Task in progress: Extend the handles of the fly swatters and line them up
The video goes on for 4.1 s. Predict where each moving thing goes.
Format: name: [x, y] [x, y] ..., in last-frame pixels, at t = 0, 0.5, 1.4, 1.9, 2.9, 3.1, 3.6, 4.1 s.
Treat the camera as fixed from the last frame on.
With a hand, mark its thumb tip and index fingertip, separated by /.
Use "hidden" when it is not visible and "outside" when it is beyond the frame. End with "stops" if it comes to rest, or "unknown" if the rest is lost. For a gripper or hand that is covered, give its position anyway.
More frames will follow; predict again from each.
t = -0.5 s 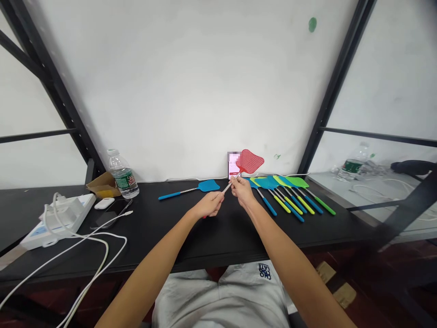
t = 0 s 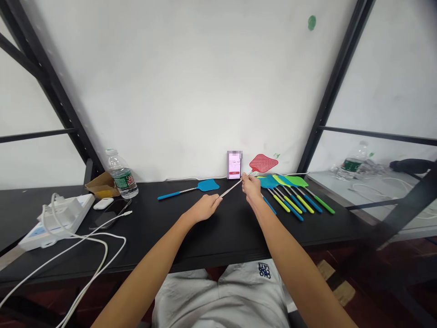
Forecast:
red fly swatter: [243, 179] [247, 181] [242, 181] [243, 179] [227, 188] [226, 189] [221, 192] [220, 192]
left hand: [223, 199]/[216, 207] [221, 201]/[215, 209] [219, 200]/[213, 210] [216, 200]/[212, 204] [195, 195]/[190, 200] [196, 196]/[191, 201] [204, 197]/[198, 202] [205, 198]/[200, 202]

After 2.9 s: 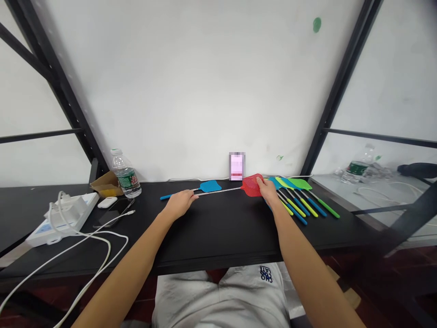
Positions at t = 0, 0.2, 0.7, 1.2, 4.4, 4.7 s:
red fly swatter: [229, 190] [227, 190] [222, 194] [222, 193] [280, 192] [280, 192]
blue fly swatter head: [210, 186] [210, 186] [210, 186] [210, 186] [213, 186] [223, 192]
blue handle grip: [167, 197] [167, 197] [167, 197] [167, 197] [172, 197] [176, 204]
left hand: [197, 196]/[191, 201] [198, 197]/[192, 202] [205, 199]/[200, 203] [207, 199]/[201, 203] unknown
right hand: [256, 178]/[256, 184] [252, 178]/[252, 185] [236, 183]/[237, 185] [235, 184]/[236, 185] [199, 196]/[201, 190] [215, 203]/[213, 199]

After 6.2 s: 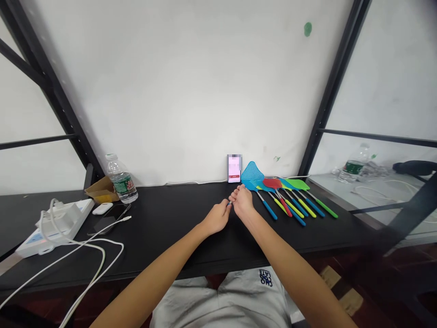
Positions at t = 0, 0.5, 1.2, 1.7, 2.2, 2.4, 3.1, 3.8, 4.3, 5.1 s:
blue fly swatter head: [253, 176] [267, 172] [249, 173] [246, 175] [243, 178] [237, 180] [232, 185] [232, 183] [232, 180] [234, 180]
blue handle grip: [222, 210] [226, 211] [214, 203] [214, 203] [204, 208] [198, 211] stops
telescopic metal rod: [232, 200] [241, 198] [238, 210] [230, 208] [221, 207] [218, 213] [212, 222] stops
left hand: [231, 205]/[230, 211] [237, 205]/[231, 217] [216, 204]/[212, 205] [218, 201]/[214, 203] [224, 197]/[222, 201] [229, 200]/[227, 207] [227, 199]/[225, 208] [228, 197]/[224, 206] stops
right hand: [242, 183]/[239, 188] [255, 179]/[253, 184] [243, 181]/[239, 187] unknown

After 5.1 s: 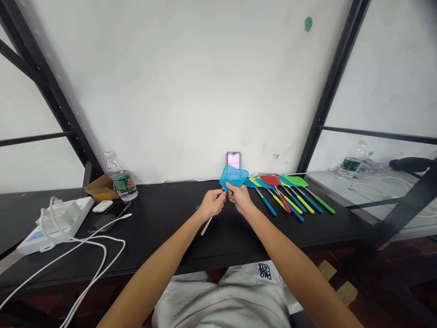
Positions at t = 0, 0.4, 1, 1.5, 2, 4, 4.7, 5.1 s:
blue fly swatter head: [234, 177] [235, 176] [237, 174] [236, 170] [234, 176] [248, 188] [232, 197] [230, 197]
telescopic metal rod: [211, 217] [212, 211] [214, 208] [212, 213] [216, 194] [180, 207] [204, 211] [205, 212]
left hand: [228, 192]/[223, 201] [225, 196]/[223, 202] [227, 193]/[223, 202] [229, 189]/[226, 198] [219, 193]/[220, 199] [199, 202]/[196, 208] [226, 206]/[223, 210] [224, 205]/[223, 211]

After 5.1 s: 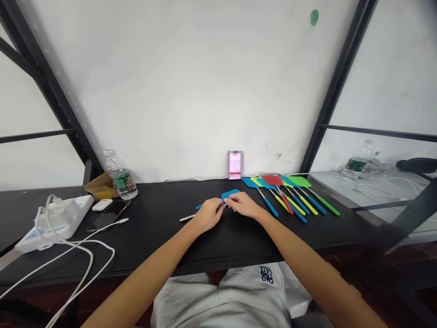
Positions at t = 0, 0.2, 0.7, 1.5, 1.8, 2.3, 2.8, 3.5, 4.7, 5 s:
telescopic metal rod: [204, 212] [204, 211] [226, 199] [225, 201] [224, 201] [223, 202] [222, 202] [223, 206] [225, 210] [224, 209]
left hand: [224, 205]/[223, 211] [223, 206]/[222, 209] [221, 204]/[219, 208] [221, 206]/[219, 211] [220, 207]/[218, 211] [220, 207]/[217, 211] [221, 206]/[218, 211] [219, 209]/[217, 210] [222, 209]/[219, 211] [217, 203]/[216, 203]
right hand: [226, 199]/[232, 207] [226, 200]/[233, 208] [242, 182]/[244, 192] [239, 186]/[241, 196] [236, 190]/[237, 193] [234, 193]/[234, 193] [231, 193]/[231, 195] [230, 204]/[235, 208] [230, 213]/[232, 209] [230, 212]/[233, 211]

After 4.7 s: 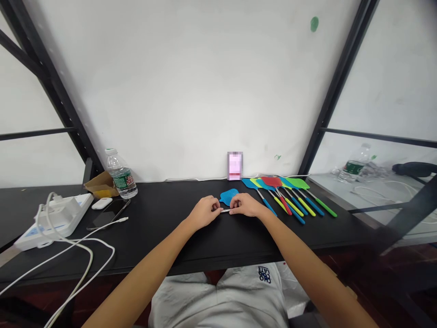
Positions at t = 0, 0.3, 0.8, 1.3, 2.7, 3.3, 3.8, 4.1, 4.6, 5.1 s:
telescopic metal rod: [225, 210] [223, 210] [221, 209] [230, 191] [233, 193] [232, 196] [225, 188] [221, 188] [223, 183] [223, 187]
left hand: [222, 209]/[219, 211] [217, 203]/[216, 203] [211, 201]/[208, 202] [207, 200]/[208, 200] [219, 204]/[222, 205] [229, 206]/[224, 212] [228, 203]/[220, 214] [226, 203]/[218, 213] [223, 199]/[217, 207] [218, 197]/[210, 205]
right hand: [230, 213]/[231, 210] [230, 212]/[233, 211] [233, 206]/[235, 210] [245, 182]/[248, 193] [241, 182]/[244, 193] [240, 182]/[239, 196] [223, 179]/[224, 193] [218, 180]/[220, 192] [225, 183]/[222, 193] [226, 198]/[241, 192]

